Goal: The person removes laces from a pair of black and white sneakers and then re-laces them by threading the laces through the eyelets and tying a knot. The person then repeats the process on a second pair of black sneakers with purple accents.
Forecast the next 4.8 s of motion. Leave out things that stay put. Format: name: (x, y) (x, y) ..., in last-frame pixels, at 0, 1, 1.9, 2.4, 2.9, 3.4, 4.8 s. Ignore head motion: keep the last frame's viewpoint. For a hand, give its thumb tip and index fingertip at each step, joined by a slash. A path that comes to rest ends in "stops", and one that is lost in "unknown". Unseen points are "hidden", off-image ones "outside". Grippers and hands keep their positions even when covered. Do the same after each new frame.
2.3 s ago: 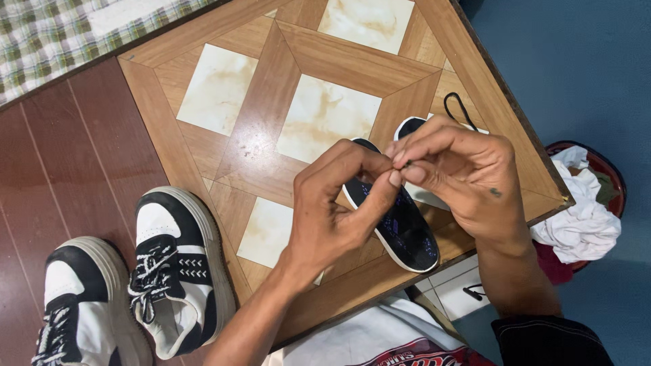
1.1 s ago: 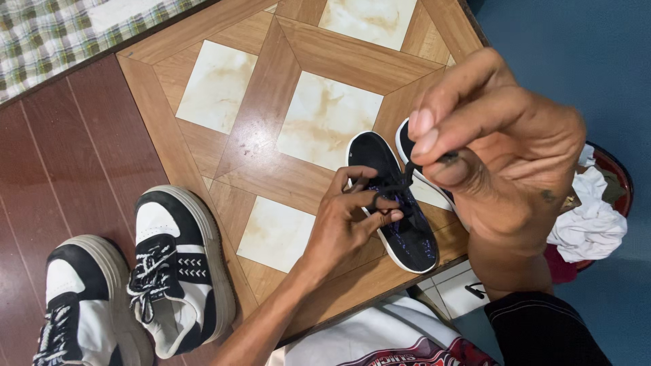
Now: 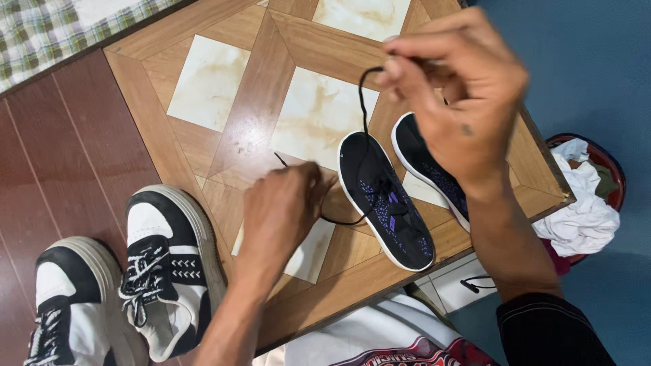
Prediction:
black sneaker with purple accents: (386, 201) (396, 203) (402, 203) (373, 211) (359, 206) (355, 211) (355, 214)
black shoelace: (370, 173) (380, 183) (395, 183) (369, 184) (364, 186) (359, 189) (367, 195)
left hand: (320, 177)/(310, 178) (380, 193)/(362, 186) (388, 186)/(389, 171) (368, 161)/(359, 165) (357, 184)/(359, 169) (345, 191)/(345, 178) (362, 199)/(361, 182)
right hand: (395, 61)/(394, 42) (413, 192)/(410, 176) (397, 200)/(405, 159) (380, 195)/(384, 179) (371, 201)/(375, 184) (375, 204)/(378, 192) (376, 202)/(375, 190)

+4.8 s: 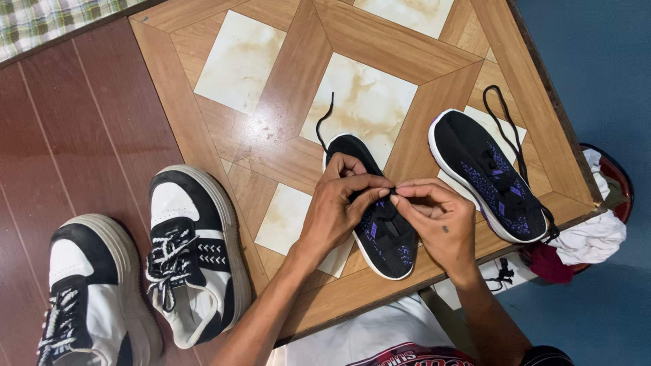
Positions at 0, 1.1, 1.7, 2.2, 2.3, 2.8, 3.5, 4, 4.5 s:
black shoelace: (391, 191) (416, 205) (366, 191) (358, 199) (359, 199) (365, 195) stops
left hand: (386, 195)/(387, 178) (348, 157)/(334, 144) (261, 109)/(259, 95) (332, 178)/(316, 171) (348, 193)/(335, 184) (344, 217)/(348, 210) (352, 192)/(352, 186) (354, 193)/(354, 187) (356, 200)/(356, 191)
right hand: (398, 199)/(398, 187) (645, 264)/(630, 273) (461, 209)/(466, 198) (360, 220)/(374, 195) (363, 219)/(374, 196) (367, 209)/(370, 193) (370, 211)/(373, 199) (372, 210)/(375, 199) (367, 213)/(374, 192)

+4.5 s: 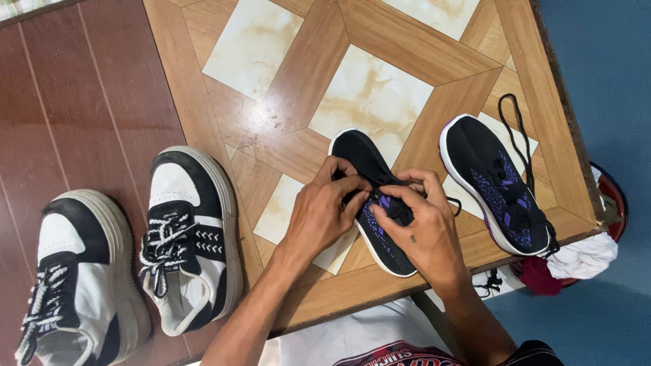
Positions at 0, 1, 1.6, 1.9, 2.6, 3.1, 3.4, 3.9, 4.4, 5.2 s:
black sneaker with purple accents: (372, 201) (373, 202) (378, 203) (380, 204) (385, 215) (381, 206) (381, 207) (373, 187) (381, 197) (394, 217)
black shoelace: (374, 190) (375, 190) (389, 191) (412, 211) (410, 194) (412, 179) (405, 174) (413, 202) (394, 205) (405, 201)
left hand: (366, 196)/(366, 187) (367, 194)/(369, 181) (369, 198)/(362, 161) (369, 197)/(362, 160) (409, 183)/(401, 165) (447, 130)/(446, 134) (414, 108)/(427, 123) (419, 240)/(412, 247) (406, 246)/(386, 230) (399, 196)/(390, 203)
right hand: (376, 209)/(384, 189) (378, 205)/(383, 194) (408, 205)/(409, 200) (583, 281)/(590, 256) (404, 245)/(415, 214) (423, 213)/(416, 200) (425, 217)/(415, 207) (400, 220)/(406, 201) (398, 213)/(402, 201) (405, 214)/(412, 203)

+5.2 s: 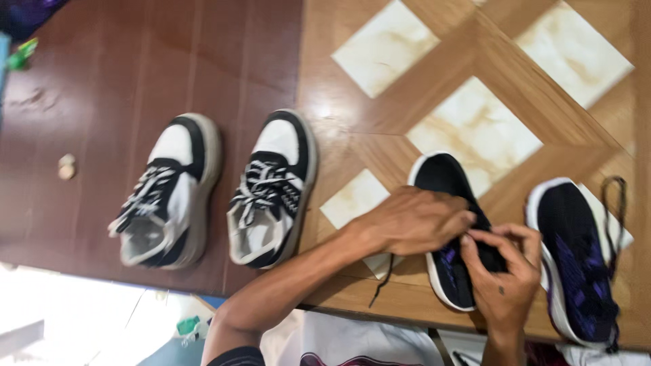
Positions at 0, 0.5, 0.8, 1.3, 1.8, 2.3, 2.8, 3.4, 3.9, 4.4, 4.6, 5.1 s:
black sneaker with purple accents: (453, 239) (451, 235) (452, 227) (451, 227) (449, 226) (455, 226) (453, 223) (458, 224) (443, 222) (452, 228) (456, 231) (451, 227)
black shoelace: (472, 226) (462, 225) (465, 218) (464, 218) (461, 217) (467, 225) (460, 225) (452, 226) (461, 224) (460, 225) (467, 220) (470, 225)
left hand: (473, 216)/(455, 223) (459, 225)/(465, 214) (459, 212)/(459, 205) (463, 210)/(459, 203) (447, 223)/(452, 213) (451, 229)/(455, 202) (430, 241)/(425, 211) (401, 288)/(404, 284) (423, 219)/(432, 214) (459, 220)/(480, 200) (462, 220)/(472, 202) (465, 232)/(472, 214)
right hand: (465, 239)/(476, 231) (465, 238)/(474, 230) (460, 233)/(468, 225) (460, 235)/(467, 225) (457, 234)/(464, 224) (486, 245)/(492, 239) unknown

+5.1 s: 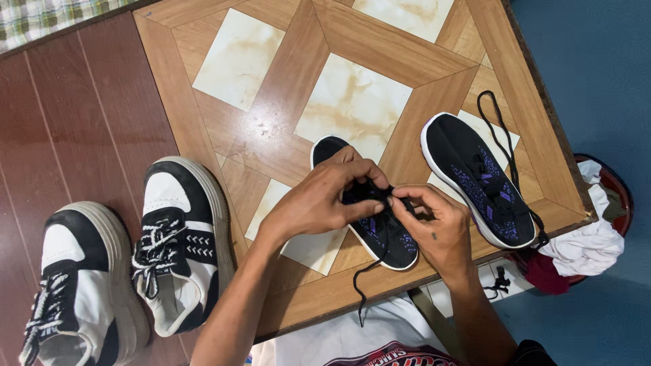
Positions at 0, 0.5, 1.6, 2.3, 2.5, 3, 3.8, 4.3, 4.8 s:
black shoelace: (384, 197) (382, 190) (377, 186) (381, 199) (392, 196) (396, 193) (405, 195) (396, 209) (376, 205)
left hand: (377, 208)/(378, 188) (375, 187)/(378, 175) (370, 183)/(367, 175) (372, 189)/(380, 175) (374, 196)/(386, 182) (378, 196)/(387, 170) (387, 264)/(398, 244) (348, 284)/(363, 252) (253, 245)/(268, 222)
right hand: (393, 203)/(397, 191) (393, 204)/(392, 192) (386, 196)/(389, 184) (390, 204)/(395, 183) (392, 204)/(396, 182) (421, 197)/(422, 189) (638, 226)/(621, 220) (584, 220)/(584, 202) (605, 245)/(608, 246)

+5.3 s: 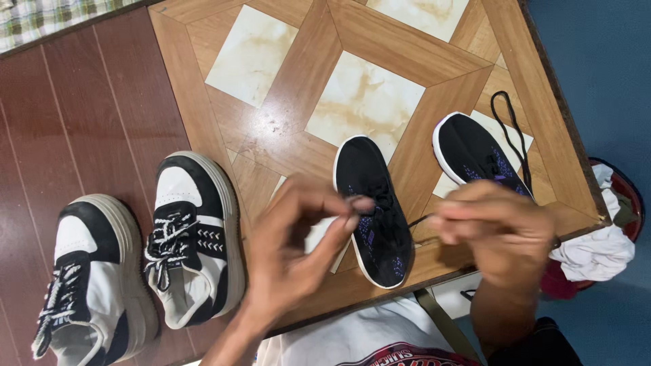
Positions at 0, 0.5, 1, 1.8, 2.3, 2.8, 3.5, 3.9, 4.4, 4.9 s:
left hand: (353, 218)/(349, 201) (394, 227)/(392, 208) (369, 197)/(360, 180) (389, 235)/(375, 222) (299, 237)/(281, 243) (352, 229)/(350, 215) (366, 193)/(372, 200) (372, 204)/(375, 190) (386, 219)/(387, 202) (381, 210)/(369, 194)
right hand: (466, 224)/(460, 208) (401, 213)/(401, 178) (402, 212)/(398, 196) (398, 216)/(396, 201) (489, 170)/(495, 151) (402, 214)/(400, 201) (409, 205)/(397, 208) (398, 212)/(394, 198) (397, 210)/(398, 199) (395, 219)/(393, 204)

